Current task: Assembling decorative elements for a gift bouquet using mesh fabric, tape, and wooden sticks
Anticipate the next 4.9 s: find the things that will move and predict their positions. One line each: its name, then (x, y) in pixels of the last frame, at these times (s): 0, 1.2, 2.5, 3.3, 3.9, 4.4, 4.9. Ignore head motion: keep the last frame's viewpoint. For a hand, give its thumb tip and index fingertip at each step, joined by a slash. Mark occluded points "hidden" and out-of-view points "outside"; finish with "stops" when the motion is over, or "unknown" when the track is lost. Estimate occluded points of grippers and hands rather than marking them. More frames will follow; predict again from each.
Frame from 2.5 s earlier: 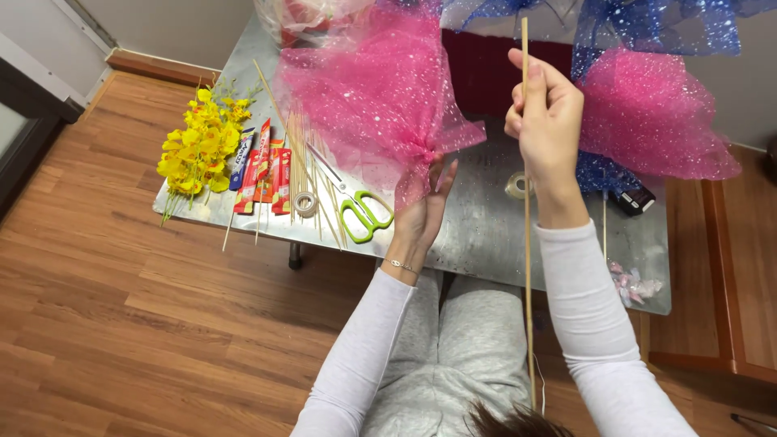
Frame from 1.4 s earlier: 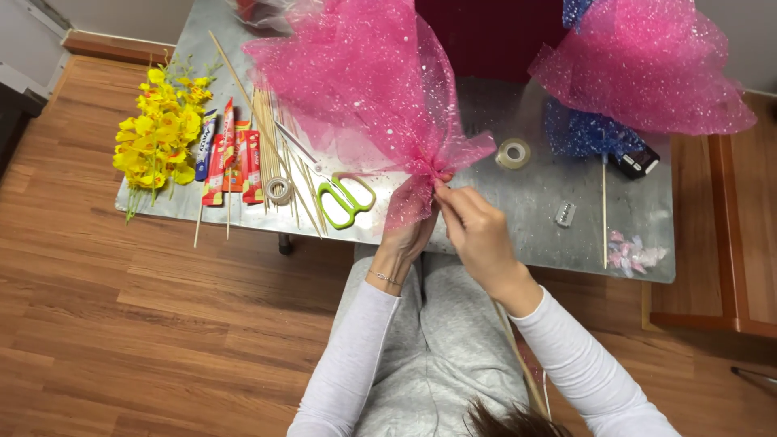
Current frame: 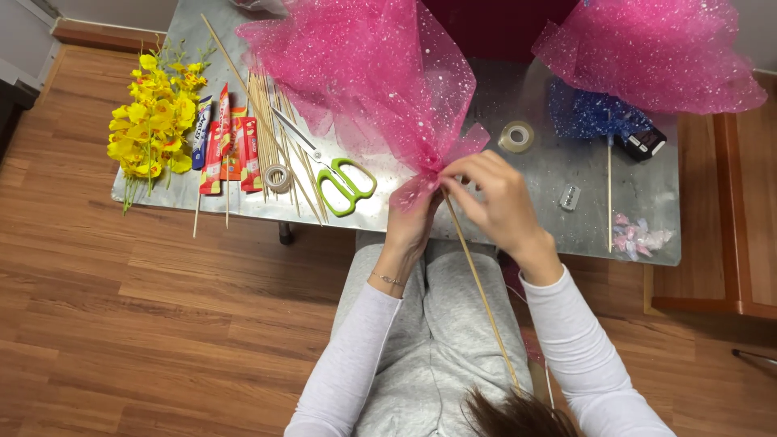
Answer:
gathered pink glitter mesh piece: (425, 121) (432, 131) (438, 136) (427, 137) (379, 145) (191, 230) (253, 177)
long wooden stick: (481, 291) (485, 295) (484, 296) (482, 300) (475, 299) (352, 261) (407, 276)
small whitish tape roll: (278, 178) (278, 178) (278, 178) (278, 178) (278, 178) (267, 195) (313, 189)
left hand: (435, 178)/(439, 176) (438, 191)/(451, 184) (445, 190)/(449, 189) (441, 189)/(449, 195) (393, 189)/(400, 186) (247, 222)/(257, 219) (295, 197)/(306, 195)
right hand: (445, 179)/(440, 177) (451, 185)/(447, 172) (478, 179)/(505, 142) (512, 174)/(511, 169) (456, 160)/(459, 148) (276, 205)/(275, 191) (324, 206)/(326, 193)

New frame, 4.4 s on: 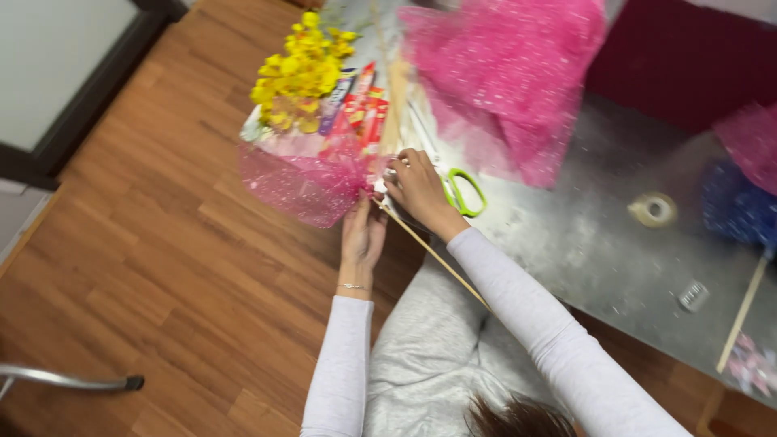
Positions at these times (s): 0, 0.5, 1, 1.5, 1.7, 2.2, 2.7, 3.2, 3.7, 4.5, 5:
gathered pink glitter mesh piece: (313, 182) (385, 152) (595, 171) (637, 168) (625, 166) (617, 163) (628, 170) (624, 169) (624, 170) (636, 177) (628, 171)
long wooden stick: (447, 267) (499, 304) (590, 365) (593, 373) (603, 372) (595, 362) (595, 367) stops
small whitish tape roll: (388, 174) (446, 186) (675, 263) (699, 276) (697, 276) (694, 272) (687, 279) (681, 278) (675, 277) (676, 294) (674, 282)
left hand: (363, 193)/(372, 193) (416, 185)/(427, 187) (583, 227)/(589, 237) (611, 235)/(615, 245) (609, 231)/(614, 242) (604, 221)/(611, 233) (611, 228)/(618, 242) (607, 227)/(615, 239) (604, 227)/(613, 237) (610, 238)/(619, 243) (603, 229)/(615, 236)
right hand: (390, 185)/(394, 172) (444, 205)/(450, 194) (608, 268)/(636, 243) (636, 276)/(681, 247) (628, 275)/(667, 254) (631, 273)/(663, 258) (640, 273)/(659, 258) (628, 279)/(653, 264) (629, 280)/(649, 269) (651, 278)/(655, 261) (641, 288)/(651, 271)

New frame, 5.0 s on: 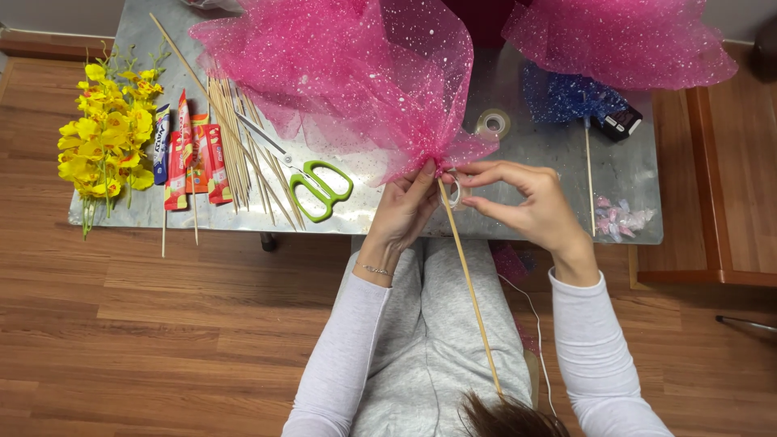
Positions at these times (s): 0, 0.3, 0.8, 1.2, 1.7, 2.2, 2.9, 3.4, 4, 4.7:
right hand: (465, 204)/(463, 186) (463, 207)/(465, 194) (459, 204)/(461, 197) (454, 202)/(457, 184) (448, 206)/(460, 168) (465, 188)/(464, 176) (472, 189)/(470, 178) (466, 181)/(472, 164) (475, 184)/(468, 173) (471, 182)/(476, 174)

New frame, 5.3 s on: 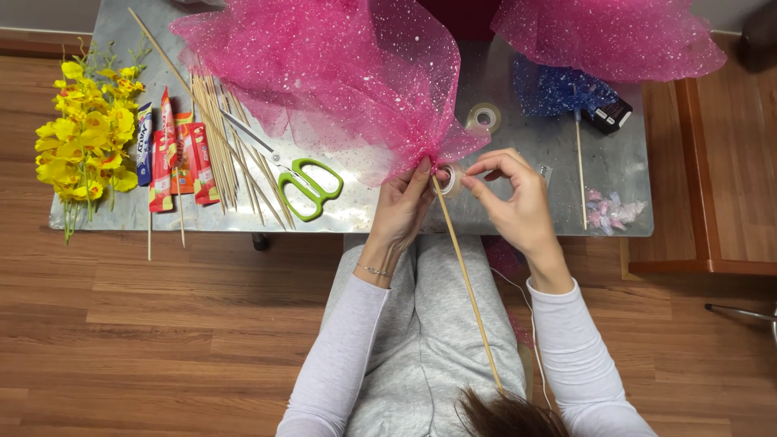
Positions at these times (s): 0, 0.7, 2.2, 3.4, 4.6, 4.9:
gathered pink glitter mesh piece: (414, 104) (420, 109) (426, 103) (408, 117) (424, 155) (402, 165)
long wooden stick: (469, 285) (483, 290) (482, 293) (484, 293) (482, 312) (470, 311)
small whitish tape roll: (447, 180) (457, 186) (461, 197) (452, 187) hidden hidden
left hand: (425, 161)/(436, 164) (437, 169)/(448, 170) (442, 174)/(452, 176) (428, 173)/(440, 176) (443, 243)/(449, 237) (415, 250)/(421, 229)
right hand: (462, 180)/(469, 175) (473, 190)/(473, 181) (479, 190)/(475, 187) (465, 192)/(474, 188) (495, 114)/(495, 104) (493, 115)/(491, 107)

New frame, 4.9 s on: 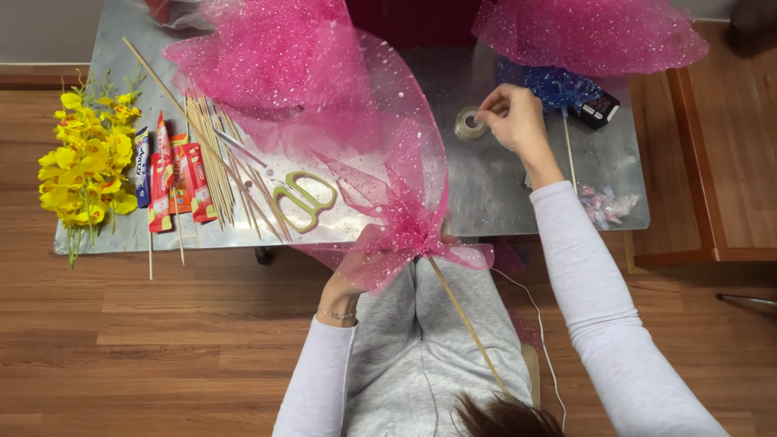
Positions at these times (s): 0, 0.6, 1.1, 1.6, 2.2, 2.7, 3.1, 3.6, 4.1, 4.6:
gathered pink glitter mesh piece: (391, 176) (293, 184) (63, 282) (110, 249) (350, 146) (372, 139) (348, 142) (354, 136) (359, 131) (335, 128)
long wooden stick: (465, 318) (433, 318) (333, 335) (317, 320) (448, 290) (461, 290) (456, 291) (457, 287) (457, 283) (450, 283)
small whitish tape roll: hidden (381, 216) (236, 266) (236, 254) (412, 189) (429, 188) (417, 189) (423, 183) (426, 178) (499, 165)
green-handled scissors: (285, 187) (285, 187) (279, 195) (307, 188) (566, 168) (554, 168) (569, 133) (466, 176) (465, 188) (465, 188)
left hand: (408, 259)/(412, 238) (293, 257)/(345, 195) (223, 292)/(210, 288) (201, 267)/(213, 233) (378, 186)/(413, 172) (401, 205)/(405, 183) (383, 179)/(417, 169) (386, 161)/(434, 157) (397, 189)/(422, 184) (381, 183)/(416, 174)
right hand: (482, 120)/(480, 112) (451, 173)/(447, 153) (312, 207)/(314, 182) (350, 189)/(352, 169) (599, 197)/(598, 153) (581, 180)/(585, 157) (582, 160)/(600, 129) (476, 194)/(487, 178) (482, 171)/(480, 154) (502, 153)/(496, 132)

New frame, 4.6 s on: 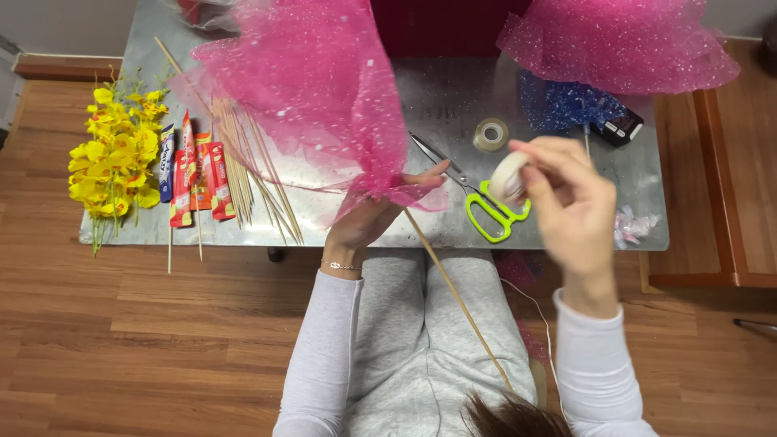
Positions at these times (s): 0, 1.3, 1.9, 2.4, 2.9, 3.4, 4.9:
gathered pink glitter mesh piece: (346, 134) (381, 145) (405, 117) (406, 120) (404, 116) (412, 117) (426, 125)
long wooden stick: (454, 294) (471, 307) (475, 298) (473, 298) (473, 296) (472, 297) (476, 305)
small whitish tape roll: (510, 177) (485, 200) stops
left hand: (389, 189)/(425, 182) (398, 208)/(453, 209) (420, 186)/(431, 183) (432, 181)/(448, 183) (424, 179)/(440, 180) (429, 178)/(444, 177) (431, 190)/(445, 198)
right hand: (514, 166)/(508, 143) (479, 191)/(479, 195) (443, 206)/(443, 201) (440, 184)/(440, 179) (460, 207)/(457, 201) (447, 190)/(453, 182) (440, 198)/(458, 192)

